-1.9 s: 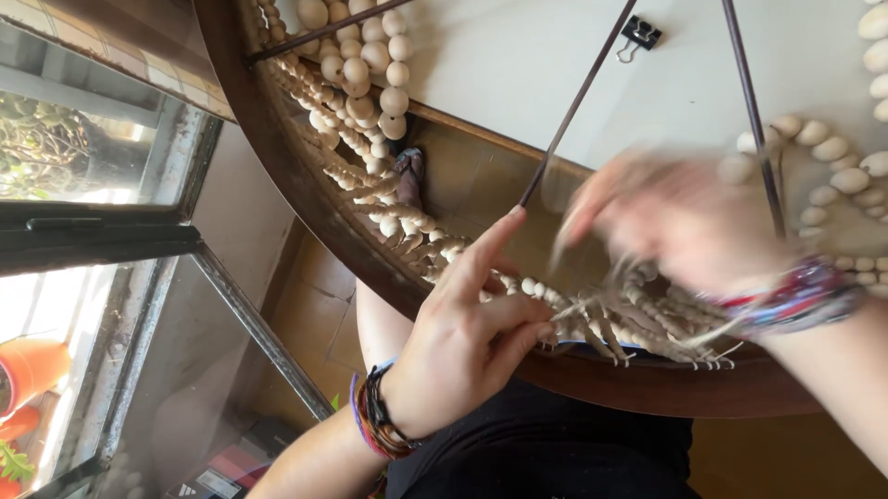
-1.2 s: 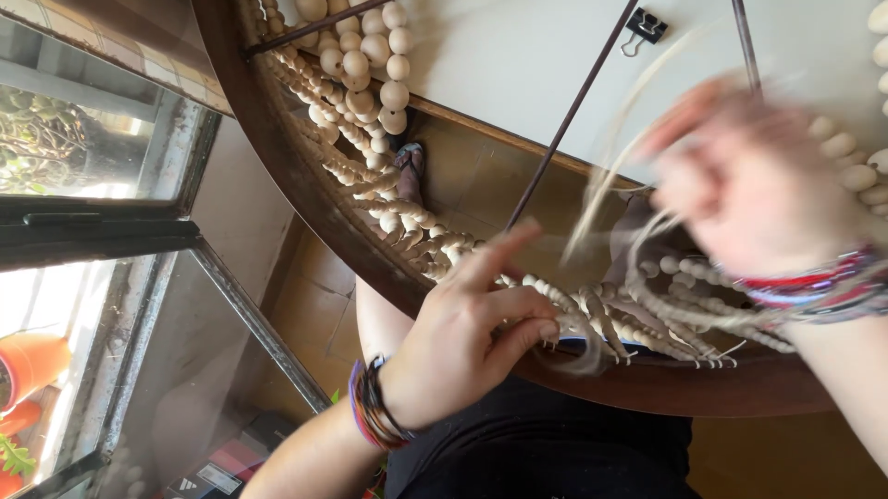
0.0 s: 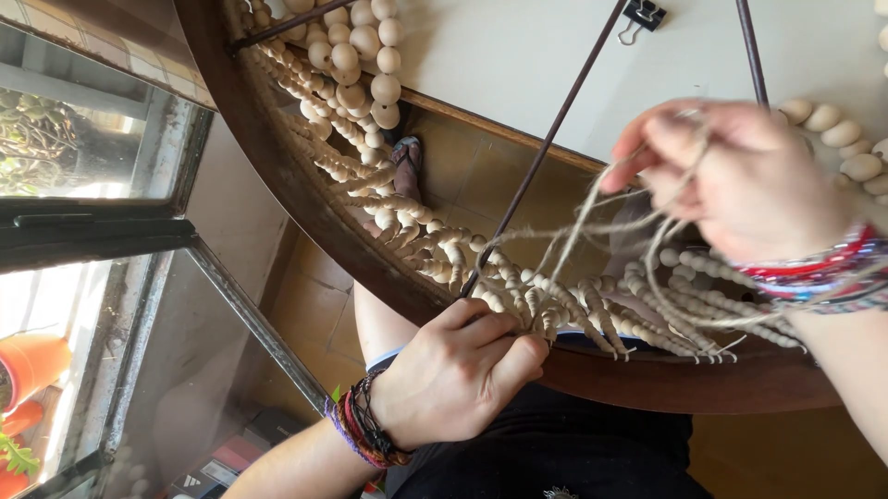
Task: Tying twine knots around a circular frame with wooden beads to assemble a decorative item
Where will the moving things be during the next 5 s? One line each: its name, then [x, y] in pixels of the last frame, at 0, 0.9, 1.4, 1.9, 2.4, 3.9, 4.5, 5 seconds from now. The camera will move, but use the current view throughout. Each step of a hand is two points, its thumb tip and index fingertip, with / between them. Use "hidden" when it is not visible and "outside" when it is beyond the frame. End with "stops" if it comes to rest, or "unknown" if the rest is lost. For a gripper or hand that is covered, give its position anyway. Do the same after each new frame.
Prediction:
length of jute twine: [597, 222] [744, 411] [726, 361] [570, 311] [572, 302] [648, 378] [652, 365] [684, 364]
left hand: [543, 361]/[528, 347] [533, 322]/[514, 331] [537, 343]/[522, 345] [530, 342]/[521, 351] [542, 333]/[526, 329] [533, 352]/[520, 364] [533, 365]/[526, 370] [546, 335]/[548, 339]
right hand: [638, 133]/[612, 177] [572, 364]/[582, 343] [547, 327]/[565, 329] [613, 299]/[575, 291] [602, 359]/[589, 355] [541, 321]/[542, 327] [553, 312]/[548, 314] [600, 264]/[591, 261]

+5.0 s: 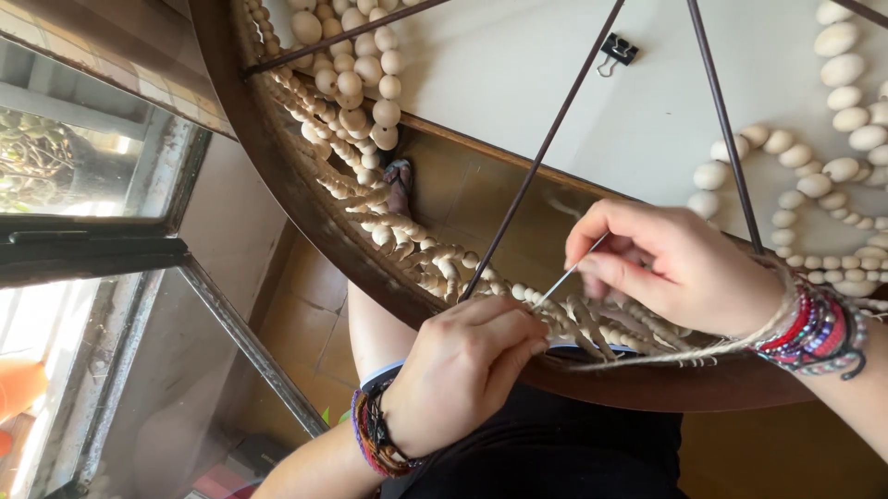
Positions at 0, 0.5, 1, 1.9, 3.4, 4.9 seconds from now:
length of jute twine: [666, 358] [603, 357] [632, 273] [558, 281] [511, 306] [587, 185]
large metal needle: [569, 273] [565, 274] hidden hidden hidden [711, 58]
left hand: [541, 334]/[543, 338] [552, 351]/[557, 339] [543, 351]/[548, 346] [537, 346]/[544, 342] [530, 343]/[539, 340] [544, 383]/[531, 359]
right hand: [588, 270]/[579, 267] [629, 295]/[602, 275] [699, 125]/[681, 140] [565, 321]/[522, 316] [542, 260]/[521, 274] [683, 95]/[661, 124]

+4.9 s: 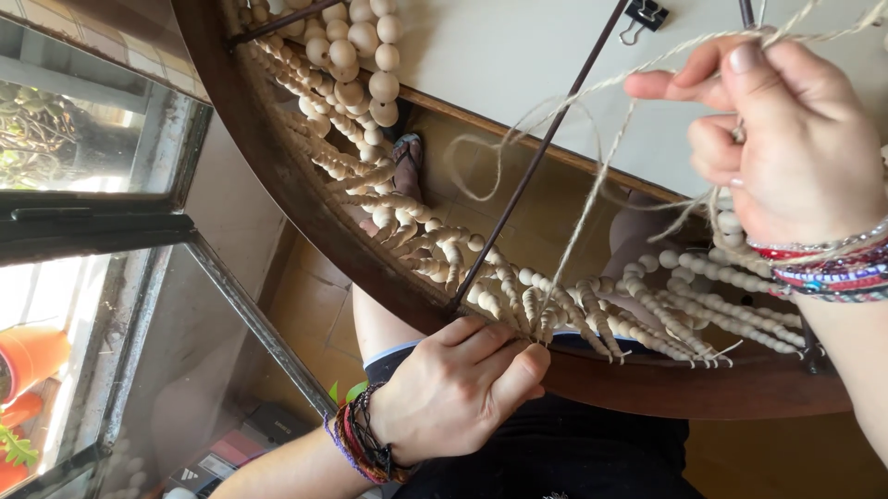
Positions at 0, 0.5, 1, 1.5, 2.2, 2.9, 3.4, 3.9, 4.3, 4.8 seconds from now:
length of jute twine: [604, 166] [588, 167] [568, 197] [566, 199] [565, 267] [591, 283] [610, 280] [626, 385] [625, 379] [558, 312]
large metal needle: [762, 14] [632, 220] [549, 352] [540, 353] hidden hidden hidden hidden hidden hidden
left hand: [546, 382]/[534, 355] [509, 293]/[508, 321] [509, 283]/[511, 301] [512, 283]/[509, 308] [534, 357]/[522, 348] [539, 332]/[512, 336] [543, 355]/[524, 363] [546, 362]/[510, 371] [543, 364]/[513, 372] [535, 350]/[547, 348]
right hand: [724, 60]/[694, 95] [637, 161]/[611, 168] [573, 339]/[551, 338] [559, 330]/[569, 336] [636, 341]/[610, 339] [555, 370]/[538, 340] [605, 369]/[582, 367] [529, 315]/[522, 328] [542, 312]/[543, 319] [574, 288]/[564, 286]

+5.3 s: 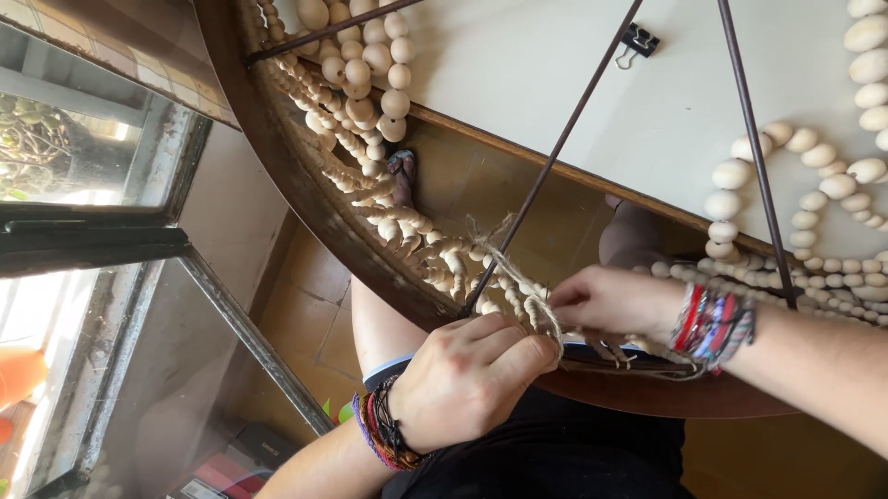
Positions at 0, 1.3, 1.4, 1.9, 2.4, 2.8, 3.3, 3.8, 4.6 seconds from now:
length of jute twine: [548, 316] [632, 298] [628, 298] [625, 233] [620, 234] [567, 309] [583, 264] [568, 311] [622, 209]
left hand: [537, 354]/[551, 349] [582, 396]/[574, 390] [580, 390]/[571, 383] [577, 382]/[569, 375] [573, 376]/[568, 372] [570, 361]/[572, 337] [566, 360]/[567, 348] [574, 344]/[570, 338] [579, 356]/[573, 352]
right hand: [545, 315]/[548, 332] [733, 167]/[722, 158] [726, 192]/[699, 175] [748, 100]/[734, 103] [715, 123]/[702, 144] [559, 318]/[569, 316] [636, 210]/[628, 247] [581, 310]/[559, 293] [606, 280]/[586, 259]

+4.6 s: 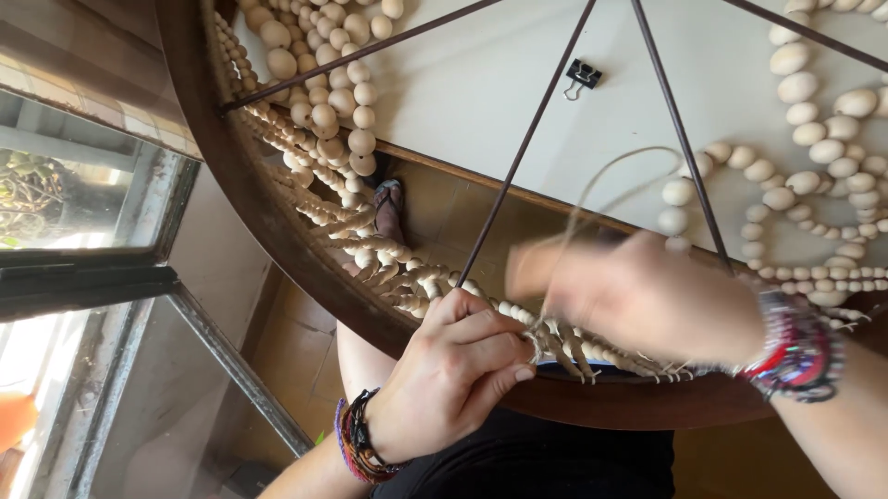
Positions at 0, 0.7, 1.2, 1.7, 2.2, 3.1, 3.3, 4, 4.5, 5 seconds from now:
length of jute twine: [572, 229] [551, 287] [542, 291] [534, 385] [524, 363] [550, 248] [549, 264] [605, 272] [536, 314] [554, 345]
large metal needle: hidden hidden hidden hidden hidden [632, 155] [632, 181] [585, 377] hidden hidden
left hand: [533, 369]/[532, 366] [532, 362]/[535, 354] [525, 356]/[530, 352] [523, 374]/[500, 379] [531, 408]/[514, 384] [510, 334]/[510, 309] [521, 346]/[504, 346] [510, 358]/[491, 358] [506, 345]/[488, 354] [522, 386]/[495, 396]
right hand: [566, 296]/[548, 277] [606, 247]/[587, 259] [580, 273]/[571, 281] [542, 309]/[505, 302] [527, 349]/[520, 350] [581, 199]/[570, 225] [579, 218]/[563, 236] [637, 342]/[635, 337] [539, 389]/[516, 353] [585, 377]/[579, 376]

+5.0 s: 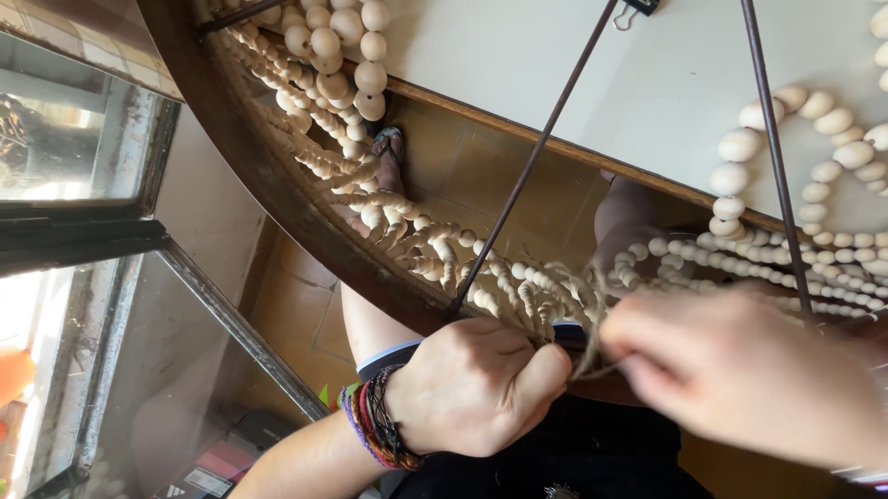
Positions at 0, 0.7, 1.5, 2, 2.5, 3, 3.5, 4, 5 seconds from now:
length of jute twine: [594, 326] [592, 364] [586, 357] [626, 260] [591, 274] [592, 254] [574, 290] [570, 296] [600, 220]
left hand: [562, 374]/[529, 382] [555, 380]/[528, 388] [556, 381]/[538, 380] [565, 370]/[567, 378] [562, 339]/[563, 337] [561, 348]/[564, 331] [565, 348]/[569, 343] [566, 348]/[566, 356] [554, 350]/[561, 334]
right hand: [624, 359]/[619, 358] [545, 310]/[539, 325] [543, 282]/[539, 284] [717, 115]/[688, 110] [690, 163]/[659, 178] [592, 245]/[576, 266] [547, 345]/[555, 330] [584, 269]/[535, 234] [648, 132]/[611, 167]

